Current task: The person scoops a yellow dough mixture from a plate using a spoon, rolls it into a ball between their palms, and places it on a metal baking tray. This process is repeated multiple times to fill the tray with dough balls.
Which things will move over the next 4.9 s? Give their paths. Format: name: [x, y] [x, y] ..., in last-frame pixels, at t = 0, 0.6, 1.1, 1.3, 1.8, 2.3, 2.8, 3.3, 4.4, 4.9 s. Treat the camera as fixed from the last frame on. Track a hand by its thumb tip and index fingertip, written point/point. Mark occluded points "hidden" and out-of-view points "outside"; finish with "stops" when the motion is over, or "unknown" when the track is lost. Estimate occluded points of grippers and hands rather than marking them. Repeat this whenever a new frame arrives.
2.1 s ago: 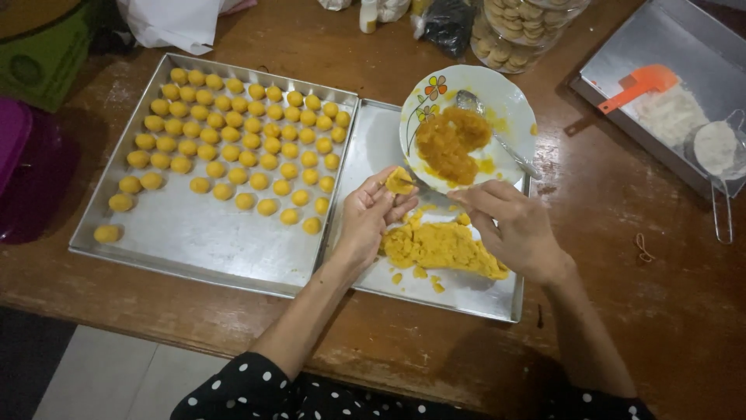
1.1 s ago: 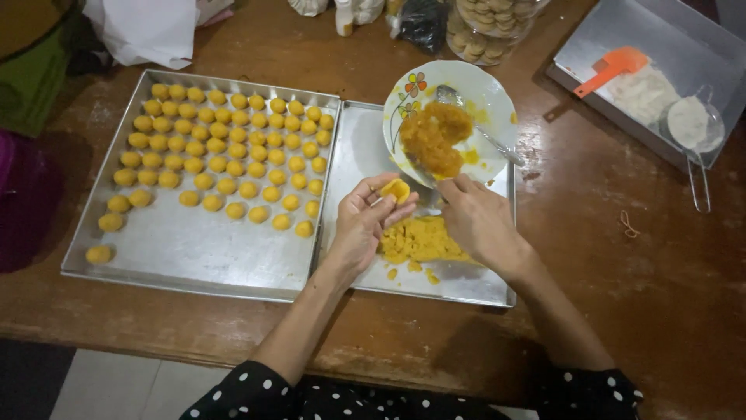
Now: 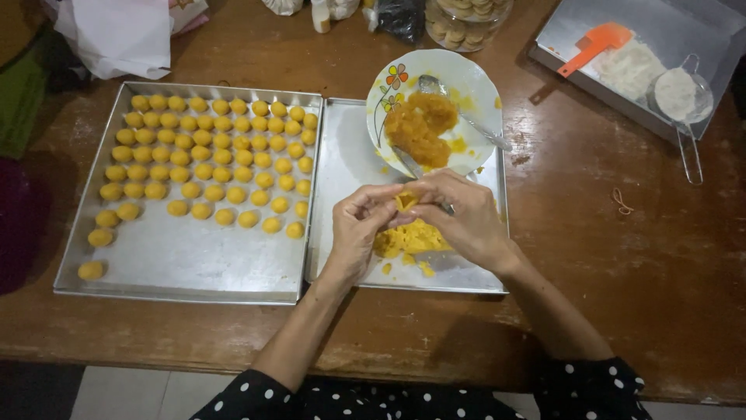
small yellow dough ball: [406, 202] [401, 201] [386, 196] [389, 189] [396, 197] [392, 195] [388, 192] [392, 197] [401, 208] [401, 207]
left hand: [400, 200]/[402, 183] [393, 200]/[398, 180] [380, 195]/[385, 181] [388, 197]/[391, 171] [388, 198]/[396, 182] [385, 198]/[392, 181] [384, 196]/[390, 179] [390, 200]/[392, 181] [397, 204]/[408, 189] [400, 211]/[405, 190]
right hand: [409, 210]/[405, 187] [412, 207]/[407, 185] [417, 224]/[411, 209] [417, 235]/[414, 235] [419, 253]/[416, 241] [411, 254]/[404, 242] [412, 233]/[412, 231] [414, 219]/[408, 208] [405, 213]/[402, 198] [404, 222]/[403, 179]

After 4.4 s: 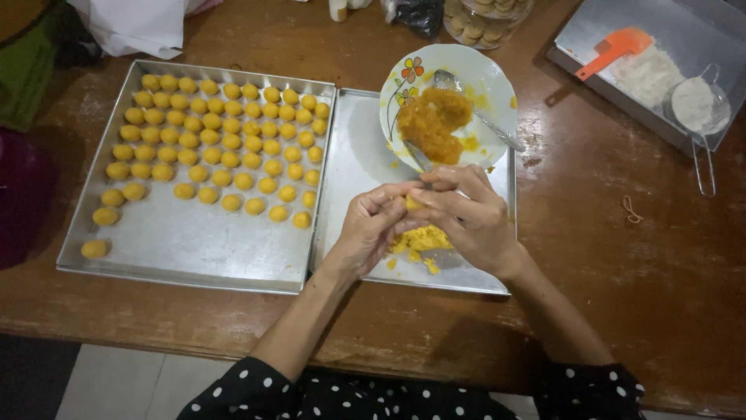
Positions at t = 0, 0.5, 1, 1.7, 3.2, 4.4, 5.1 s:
left hand: [409, 199]/[420, 185] [410, 206]/[417, 185] [404, 203]/[418, 186] [406, 194]/[429, 182] [400, 197]/[412, 180] [400, 198]/[404, 189] [405, 197]/[408, 175]
right hand: [417, 208]/[415, 193] [416, 217]/[418, 174] [414, 214]/[414, 177] [417, 210]/[421, 181] [417, 244]/[419, 235] [412, 246]/[403, 239] [425, 250]/[415, 232]

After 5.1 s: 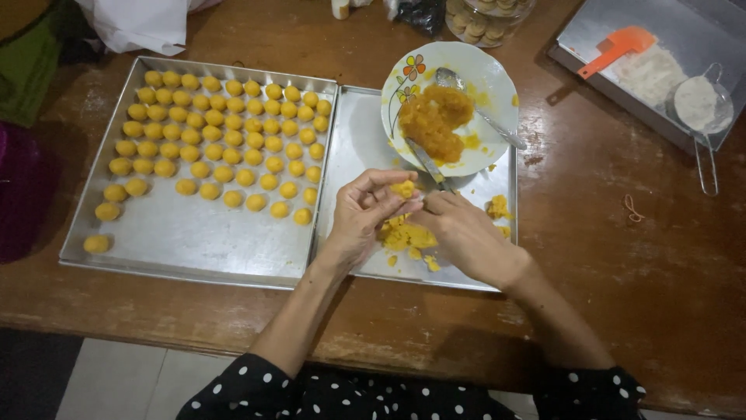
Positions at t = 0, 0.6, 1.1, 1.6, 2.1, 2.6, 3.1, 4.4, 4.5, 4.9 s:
small yellow dough ball: [404, 189] [406, 189] [420, 201] [409, 192] [416, 195] stops
left hand: [407, 192]/[409, 171] [407, 194]/[409, 169] [423, 208]/[425, 181] [408, 197]/[414, 175] [415, 201]/[421, 181] [415, 202]/[421, 184] [413, 199]/[420, 183] [411, 205]/[424, 189] [420, 204]/[430, 182] [413, 198]/[429, 180]
right hand: [426, 247]/[416, 228] [434, 211]/[423, 207] [423, 206]/[428, 187] [436, 198]/[436, 196] [413, 213]/[423, 171] [416, 208]/[419, 181] [414, 210]/[415, 178] [415, 218]/[414, 182] [415, 215]/[414, 183] [415, 215]/[415, 174]

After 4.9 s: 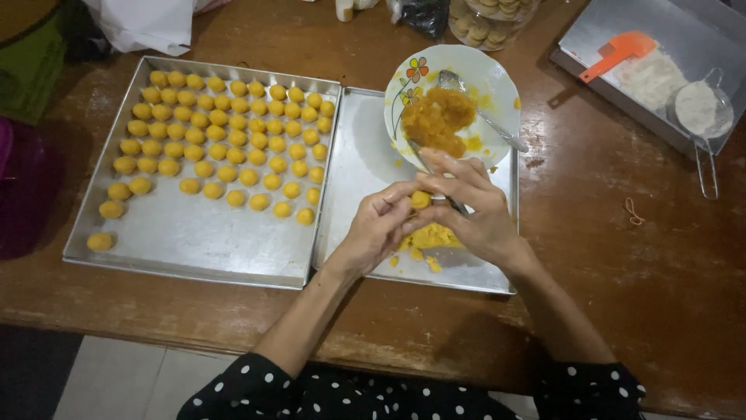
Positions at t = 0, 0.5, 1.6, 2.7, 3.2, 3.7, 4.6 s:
small yellow dough ball: [420, 201] [401, 212] [372, 205] [399, 212] [418, 209] [407, 211] [378, 218]
left hand: [416, 199]/[432, 181] [345, 161]/[402, 141] [332, 145]/[389, 123] [364, 167]/[420, 156] [398, 189]/[433, 200] [380, 181]/[419, 181] [337, 167]/[392, 147]
right hand: [418, 216]/[419, 176] [388, 245]/[385, 179] [400, 281]/[370, 209] [401, 245]/[387, 193] [402, 227]/[411, 192] [397, 227]/[394, 186] [383, 271]/[379, 214]

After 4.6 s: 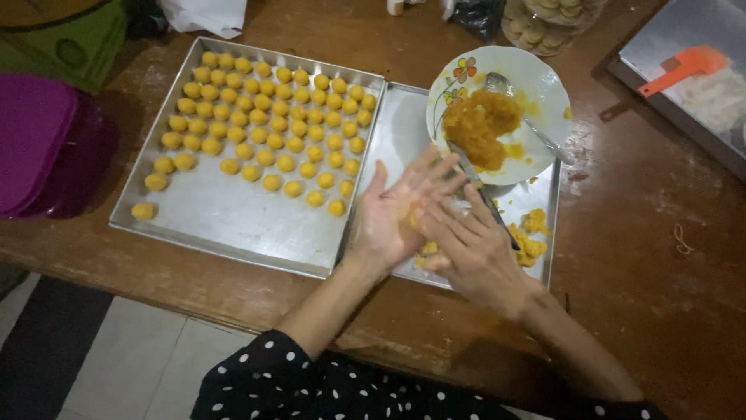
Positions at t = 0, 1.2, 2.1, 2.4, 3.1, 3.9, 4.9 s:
small yellow dough ball: [413, 218] [456, 215] [410, 225] [415, 224] [415, 230] [434, 219] hidden
left hand: [376, 163]/[433, 147] [447, 199]/[466, 206] [382, 164]/[440, 154] [380, 166]/[439, 154] [390, 172]/[445, 162] [414, 178]/[459, 182] [395, 173]/[454, 163]
right hand: [414, 273]/[415, 214] [437, 231]/[448, 194] [410, 264]/[409, 210] [414, 271]/[417, 218] [434, 273]/[409, 226] [426, 234]/[431, 202] [412, 281]/[407, 239]

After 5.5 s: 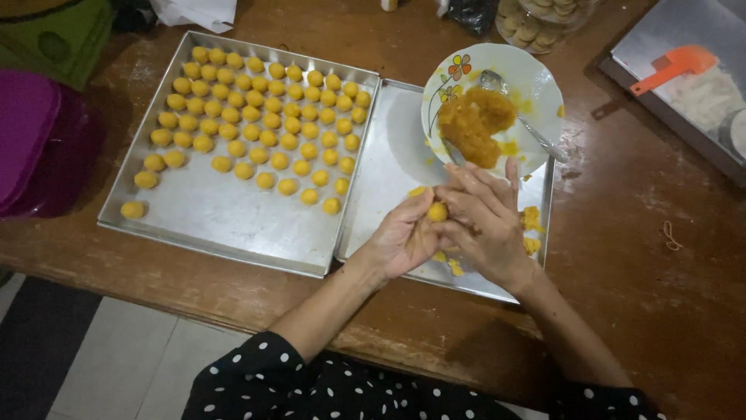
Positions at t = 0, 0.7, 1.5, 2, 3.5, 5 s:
small yellow dough ball: [437, 211] [253, 148] [201, 165] stops
left hand: [433, 187]/[455, 184] [425, 172]/[462, 169] [404, 177]/[445, 167] [425, 196]/[437, 187] [417, 162]/[430, 148] [461, 201]/[468, 180]
right hand: [427, 224]/[437, 189] [257, 166]/[249, 134] [208, 178]/[195, 154] [223, 133]/[214, 133] [445, 229]/[447, 218] [445, 222]/[449, 182]

